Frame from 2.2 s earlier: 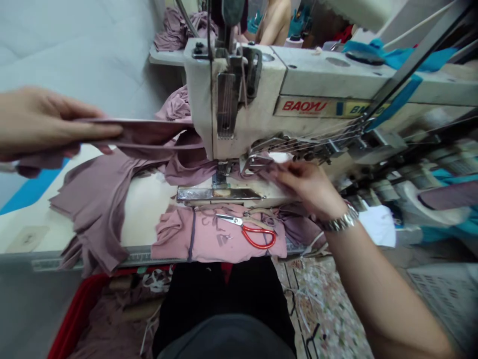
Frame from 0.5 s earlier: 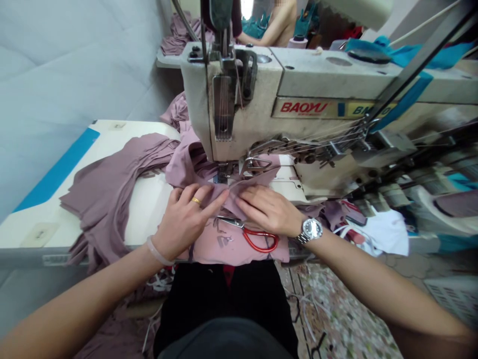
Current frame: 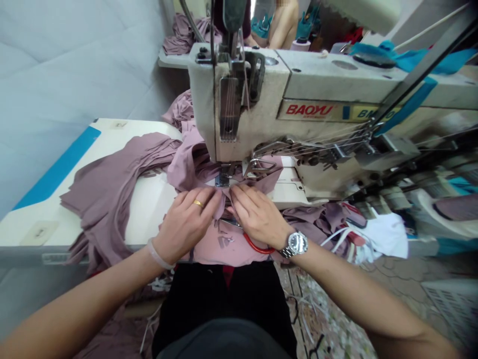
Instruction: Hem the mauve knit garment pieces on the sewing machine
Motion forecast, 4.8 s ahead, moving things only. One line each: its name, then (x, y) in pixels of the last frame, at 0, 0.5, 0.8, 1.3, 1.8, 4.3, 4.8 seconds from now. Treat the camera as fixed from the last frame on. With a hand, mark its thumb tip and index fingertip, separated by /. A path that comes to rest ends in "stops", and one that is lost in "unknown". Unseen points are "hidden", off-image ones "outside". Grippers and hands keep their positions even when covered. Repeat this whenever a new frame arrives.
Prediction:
mauve knit garment piece: (196, 174) (196, 171) (196, 171) (195, 169) (198, 171) (194, 164) hidden
mauve knit garment piece: hidden hidden hidden hidden hidden (154, 125) (187, 161)
left hand: (211, 210)/(221, 194) (214, 208)/(222, 190) (214, 208)/(223, 190) (214, 202)/(222, 186) (214, 206)/(222, 197) (119, 122)/(107, 115) (168, 168)/(156, 165)
right hand: (231, 212)/(230, 196) (227, 209)/(226, 189) (229, 207)/(225, 190) (227, 202)/(225, 184) (229, 202)/(224, 194) (284, 138)/(277, 139) (330, 181)/(309, 175)

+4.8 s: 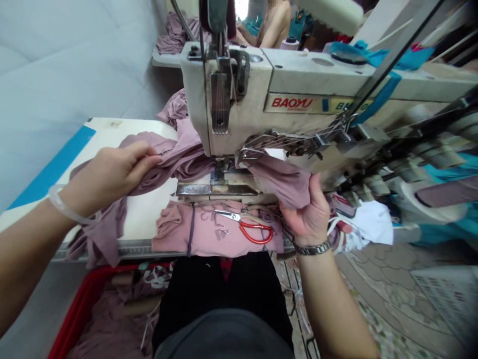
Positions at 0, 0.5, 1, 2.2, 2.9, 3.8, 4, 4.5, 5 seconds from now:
mauve knit garment piece: (183, 155) (176, 156) (189, 171) (186, 173) (187, 172) (186, 167) (187, 169) (188, 167) (189, 165)
left hand: (164, 161)/(153, 160) (113, 165)/(109, 169) (204, 197)/(216, 187) (210, 200)/(219, 184) (209, 200)/(220, 184) (212, 195)/(217, 183) (214, 199)/(217, 190) (220, 195)/(219, 180) (220, 195)/(219, 181)
right hand: (317, 169)/(299, 165) (314, 178)/(298, 177) (242, 193)/(230, 182) (223, 200)/(220, 184) (224, 201)/(220, 185) (223, 195)/(219, 180) (225, 195)/(220, 188) (226, 187)/(219, 179) (226, 189)/(219, 179)

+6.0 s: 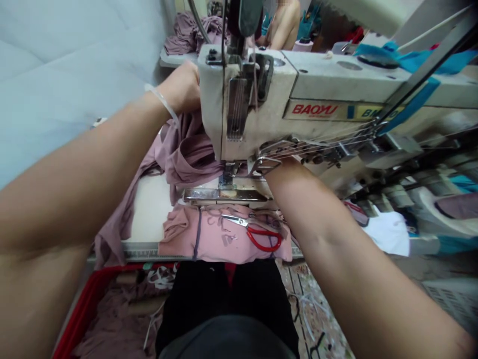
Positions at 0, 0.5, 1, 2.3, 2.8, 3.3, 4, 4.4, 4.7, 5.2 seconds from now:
mauve knit garment piece: hidden hidden (189, 157) (163, 155) (196, 162) stops

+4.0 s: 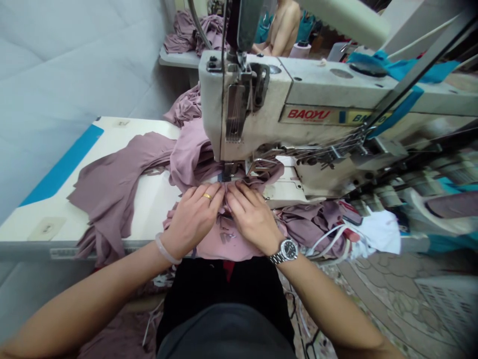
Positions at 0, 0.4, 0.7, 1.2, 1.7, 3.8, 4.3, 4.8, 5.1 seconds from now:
mauve knit garment piece: hidden hidden hidden hidden hidden (178, 132) (178, 127) (183, 156) (196, 161)
left hand: (217, 204)/(226, 187) (217, 203)/(226, 187) (219, 200)/(225, 183) (219, 202)/(224, 191) (220, 193)/(224, 185) (210, 104)/(206, 106) (169, 131)/(161, 128) (122, 150)/(129, 152) (200, 191)/(204, 177)
right hand: (232, 207)/(225, 194) (231, 205)/(226, 190) (229, 201)/(226, 183) (233, 199)/(226, 191) (238, 190)/(228, 184) unknown

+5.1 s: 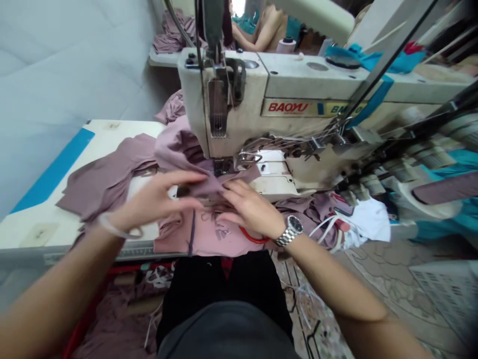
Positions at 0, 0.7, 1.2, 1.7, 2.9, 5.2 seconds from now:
mauve knit garment piece: (187, 160) (181, 157) (181, 156) (181, 156) (183, 155) (186, 170)
left hand: (191, 189)/(195, 175) (207, 200)/(216, 185) (206, 199)/(217, 183) (207, 198)/(218, 182) (217, 197)/(217, 180) unknown
right hand: (222, 208)/(220, 196) (227, 196)/(223, 185) (221, 201)/(219, 184) (223, 198)/(219, 184) (225, 186)/(218, 181) (305, 187)/(299, 193)

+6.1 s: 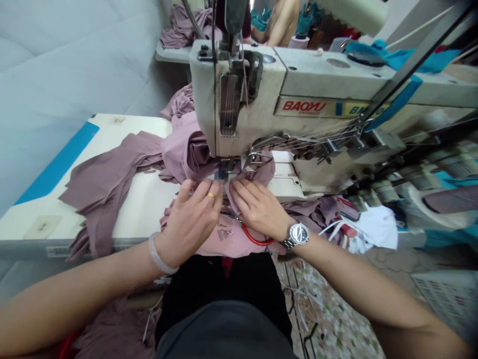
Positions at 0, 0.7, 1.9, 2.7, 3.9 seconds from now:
mauve knit garment piece: (188, 158) (189, 160) (189, 155) (188, 153) (189, 143)
left hand: (213, 203)/(224, 187) (212, 204)/(222, 187) (212, 197)/(222, 181) (222, 197)/(221, 182) (162, 150)/(158, 153)
right hand: (240, 203)/(229, 188) (230, 203)/(224, 184) (225, 197)/(223, 179) (229, 189)/(222, 180) unknown

